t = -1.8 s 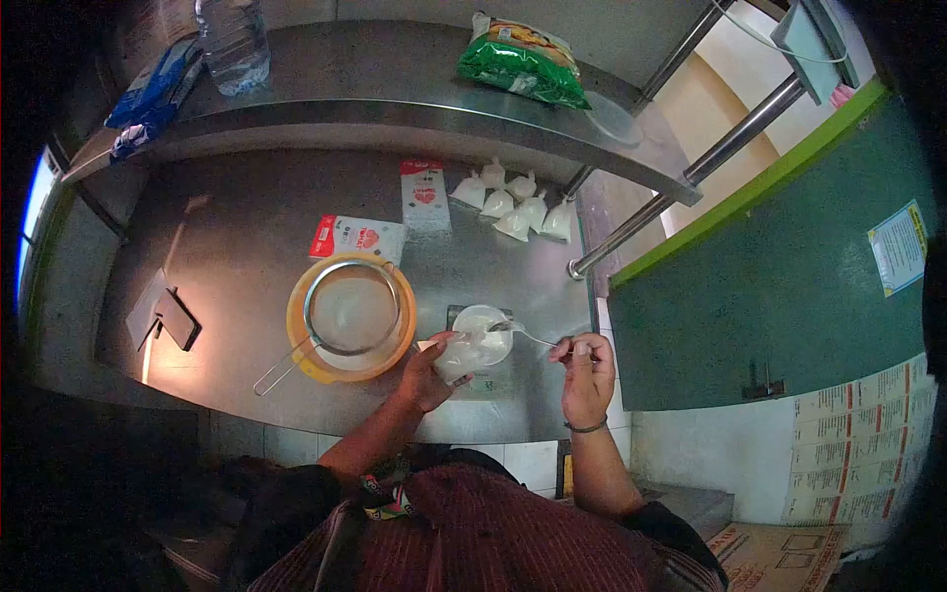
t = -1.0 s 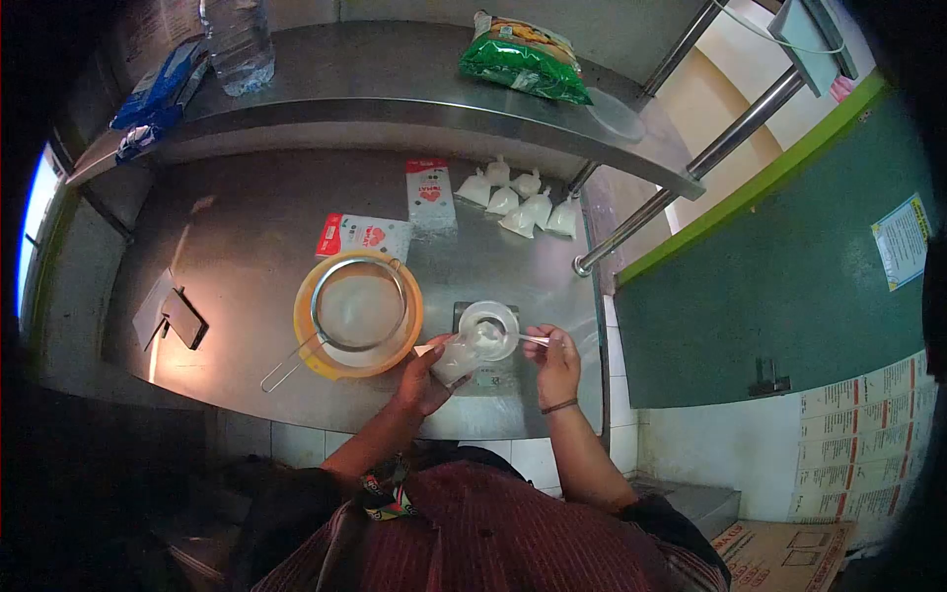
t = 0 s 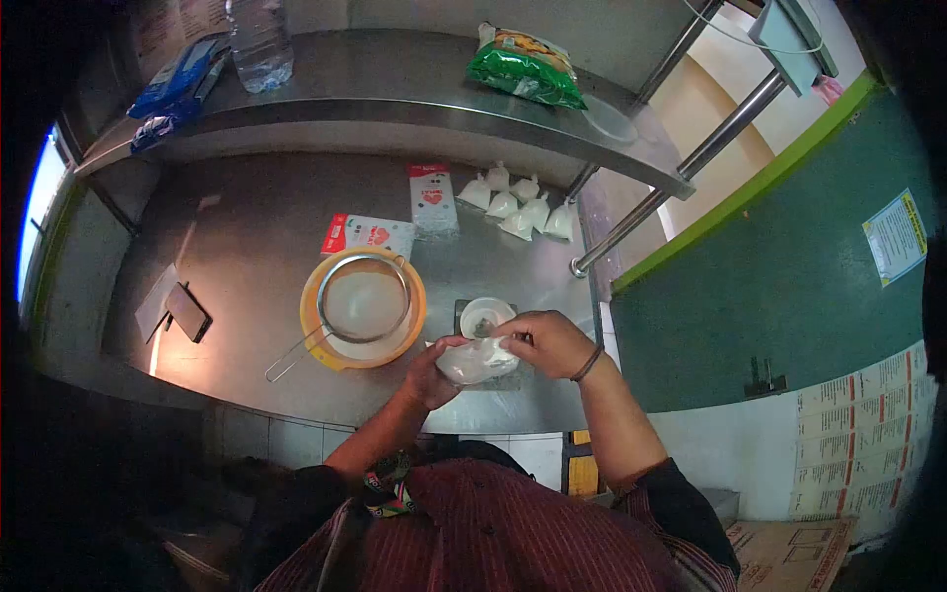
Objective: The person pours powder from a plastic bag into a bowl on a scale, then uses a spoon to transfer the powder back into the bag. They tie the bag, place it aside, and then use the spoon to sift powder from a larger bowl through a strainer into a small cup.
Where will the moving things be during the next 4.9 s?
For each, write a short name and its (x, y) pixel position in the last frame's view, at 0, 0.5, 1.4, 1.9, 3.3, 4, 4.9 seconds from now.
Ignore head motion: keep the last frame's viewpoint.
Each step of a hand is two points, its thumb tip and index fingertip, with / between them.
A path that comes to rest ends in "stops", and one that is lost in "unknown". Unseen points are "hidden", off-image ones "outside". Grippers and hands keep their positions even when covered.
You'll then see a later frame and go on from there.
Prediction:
small clear plastic bag of powder: (475, 361) (467, 364) (399, 421) (381, 411) stops
metal spoon: (493, 330) (512, 333) stops
left hand: (434, 337)/(463, 335) (425, 338)/(466, 335) (386, 405)/(381, 395) (367, 394)/(366, 386) (368, 393)/(364, 385) (369, 393)/(364, 384) (369, 392)/(370, 378)
right hand: (507, 343)/(497, 329) (497, 351)/(491, 342) (421, 410)/(418, 397) (398, 403)/(400, 396) (394, 396)/(402, 394) (387, 413)/(397, 405) (390, 411)/(395, 401)

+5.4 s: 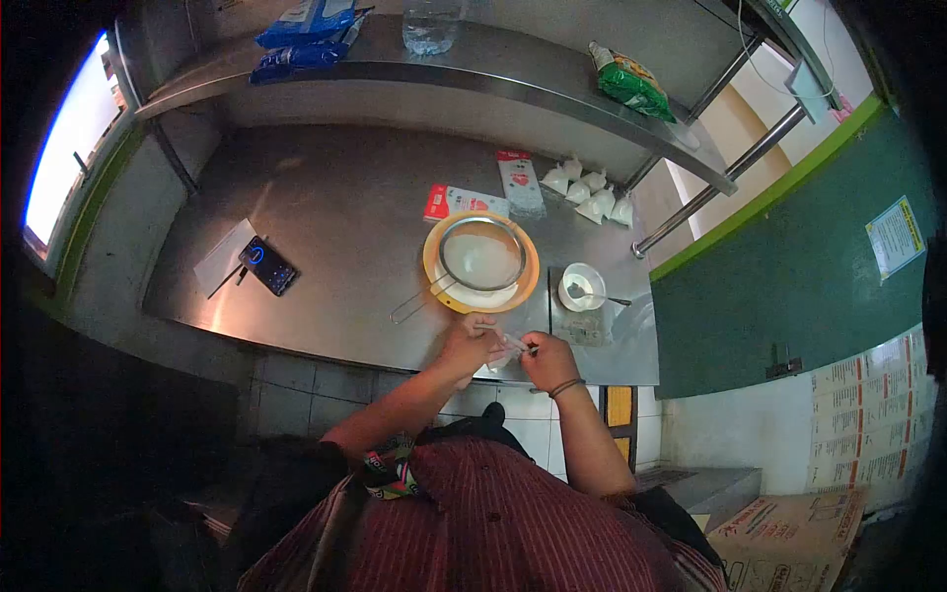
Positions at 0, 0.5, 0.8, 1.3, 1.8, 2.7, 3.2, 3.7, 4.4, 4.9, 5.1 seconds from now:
small clear plastic bag of powder: (503, 348) (504, 358) (501, 361) (499, 355) (499, 356) (510, 349) (549, 347) (586, 319) (550, 326) (557, 322) (557, 321)
left hand: (499, 327)/(492, 316) (497, 343)/(496, 334) (488, 333)/(481, 322) (477, 343)/(484, 353) (472, 339)/(490, 335) (494, 327)/(514, 327) (533, 323)/(551, 326) (562, 302)/(573, 302) (521, 301)/(549, 307) (526, 298)/(557, 305) (527, 293)/(556, 302)
right hand: (523, 348)/(525, 339) (524, 347)/(521, 343) (525, 350)/(519, 348) (525, 341)/(513, 339) (540, 344)/(529, 331) (538, 371)/(542, 344) (588, 357)/(583, 337) (615, 322)/(616, 303) (646, 294)/(664, 289) (618, 292)/(614, 288) (622, 289)/(618, 284)

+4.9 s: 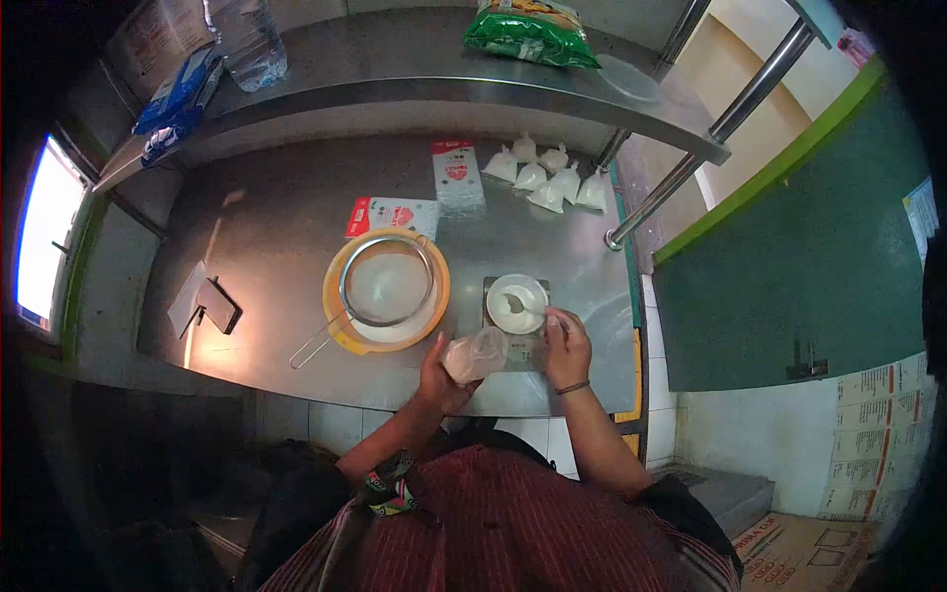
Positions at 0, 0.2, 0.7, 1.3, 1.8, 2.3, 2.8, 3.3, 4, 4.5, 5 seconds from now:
small clear plastic bag of powder: (475, 355) (475, 353) (474, 361) (481, 364) (493, 348) (497, 345) (505, 347) (497, 332) (490, 315) stops
metal spoon: (534, 312) (538, 310) (532, 314) (532, 310) (529, 302) (535, 304) (541, 319) (551, 305) (561, 288) (541, 294) (525, 307)
left hand: (435, 329)/(477, 334) (435, 324)/(476, 330) (433, 335)/(472, 341) (450, 322)/(486, 327) (461, 299)/(495, 301) (467, 295)/(500, 298) (472, 300)/(505, 304) (464, 306)/(483, 309) (465, 301)/(466, 300) (459, 292)/(482, 294) (454, 299)/(488, 293)
right hand: (553, 316)/(550, 308) (551, 315)/(549, 306) (546, 327)/(544, 317) (542, 326)/(540, 316) (541, 322)/(536, 310) (548, 315)/(544, 306) (572, 313)/(563, 308) (594, 298)/(587, 293) (617, 273)/(611, 268) (583, 269)/(572, 264) (554, 312)/(540, 307)

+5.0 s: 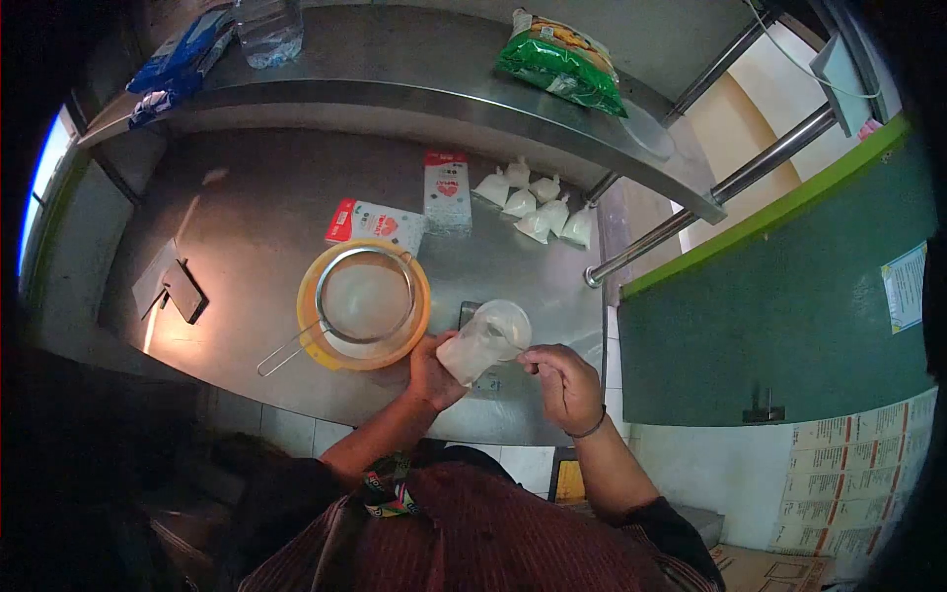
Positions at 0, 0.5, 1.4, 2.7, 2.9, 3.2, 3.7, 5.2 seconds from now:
small clear plastic bag of powder: (473, 349) (470, 360) (484, 375) (466, 350) (473, 352) (472, 353) (467, 370) (491, 386)
metal spoon: (513, 348) (554, 335) (520, 350) (537, 337) (520, 346) (519, 350) (524, 334) (528, 334)
left hand: (436, 325)/(470, 322) (430, 330)/(466, 330) (446, 335)/(480, 341) (431, 320)/(462, 322) (436, 320)/(468, 321) (437, 321)/(470, 322) (427, 332)/(462, 339) (458, 343)/(496, 353)
right hand: (542, 357)/(529, 349) (605, 350)/(594, 336) (554, 343)/(543, 334) (604, 331)/(587, 323) (566, 340)/(550, 332) (555, 356)/(543, 348) (554, 342)/(547, 333) (548, 305)/(536, 307)

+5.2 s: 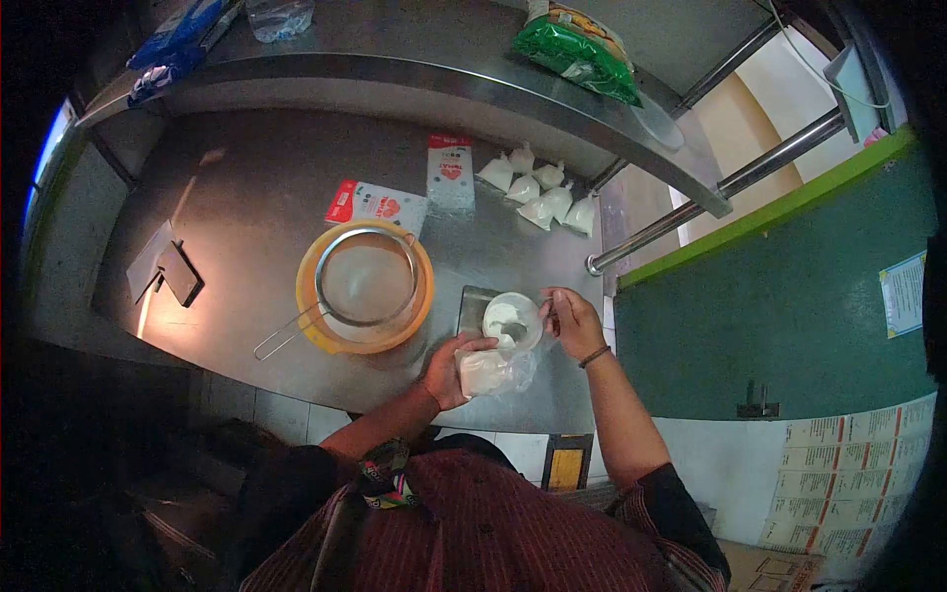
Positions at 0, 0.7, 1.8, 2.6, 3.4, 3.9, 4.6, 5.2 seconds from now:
small clear plastic bag of powder: (494, 371) (490, 367) (483, 359) (469, 338) (473, 330) (476, 335) (460, 364) (455, 366)
metal spoon: (533, 320) (541, 332) (528, 340) (553, 320) (545, 322) (516, 339) (529, 326) (524, 327)
left hand: (461, 327)/(499, 339) (458, 323)/(491, 327) (449, 314)/(481, 310) (435, 307)/(462, 309) (437, 298)/(469, 301) (437, 299)/(471, 299) (417, 328)/(451, 336) (410, 330)/(446, 339)
right hand: (554, 291)/(541, 293) (587, 329)/(572, 326) (563, 339)/(554, 334) (605, 327)/(595, 320) (610, 316)/(590, 316) (554, 344)/(537, 342) (573, 322)/(562, 317) (569, 336)/(576, 334)

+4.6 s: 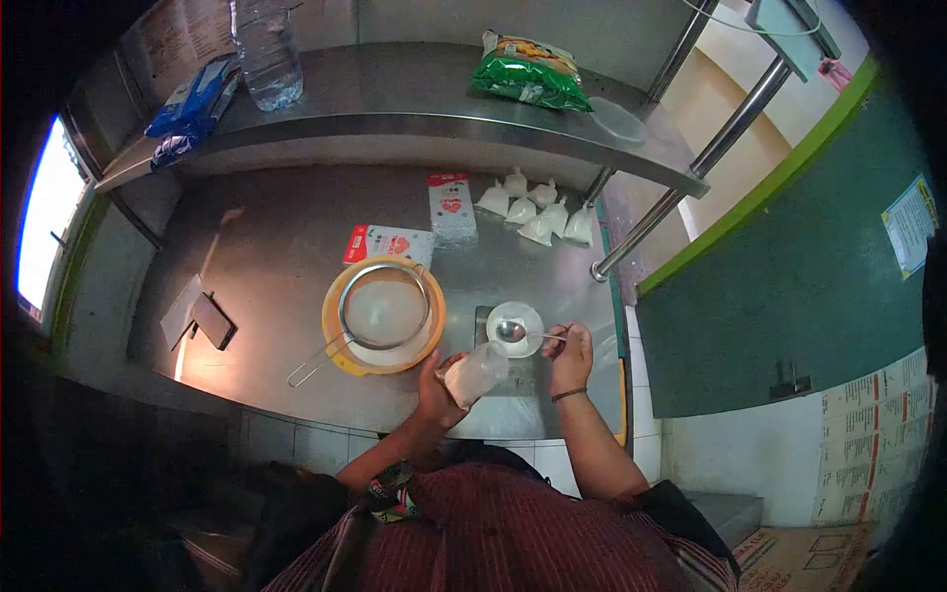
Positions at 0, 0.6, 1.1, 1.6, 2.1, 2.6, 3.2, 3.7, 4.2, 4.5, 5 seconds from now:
small clear plastic bag of powder: (475, 374) (471, 376) (466, 378) (419, 388) (421, 382) (416, 381) stops
metal spoon: (539, 334) (537, 338) (529, 336) (529, 336) (529, 336) (529, 336) (531, 336) (529, 332) (418, 297) (362, 297) (362, 288)
small white plastic bowl: (515, 330) (515, 330) (515, 330) (515, 330) (515, 330) (515, 330) (515, 330) (507, 325) (397, 288) (357, 281) (349, 277)
left hand: (433, 346)/(465, 350) (426, 348)/(460, 353) (421, 356)/(457, 360) (423, 411)/(411, 385) (418, 402)/(408, 369) (407, 402)/(393, 377) (489, 356)/(480, 341) (483, 324)/(479, 321) (367, 291)/(367, 270) (327, 282)/(327, 259) (320, 279)/(322, 251)
right hand: (576, 322)/(567, 320) (577, 338)/(586, 336) (466, 383)/(479, 357) (425, 387)/(421, 369) (426, 392)/(433, 365) (442, 391)/(453, 374) (557, 330)/(550, 339) (550, 329)/(544, 323) (432, 331)/(420, 314) (372, 329)/(360, 312) (363, 322)/(354, 307)

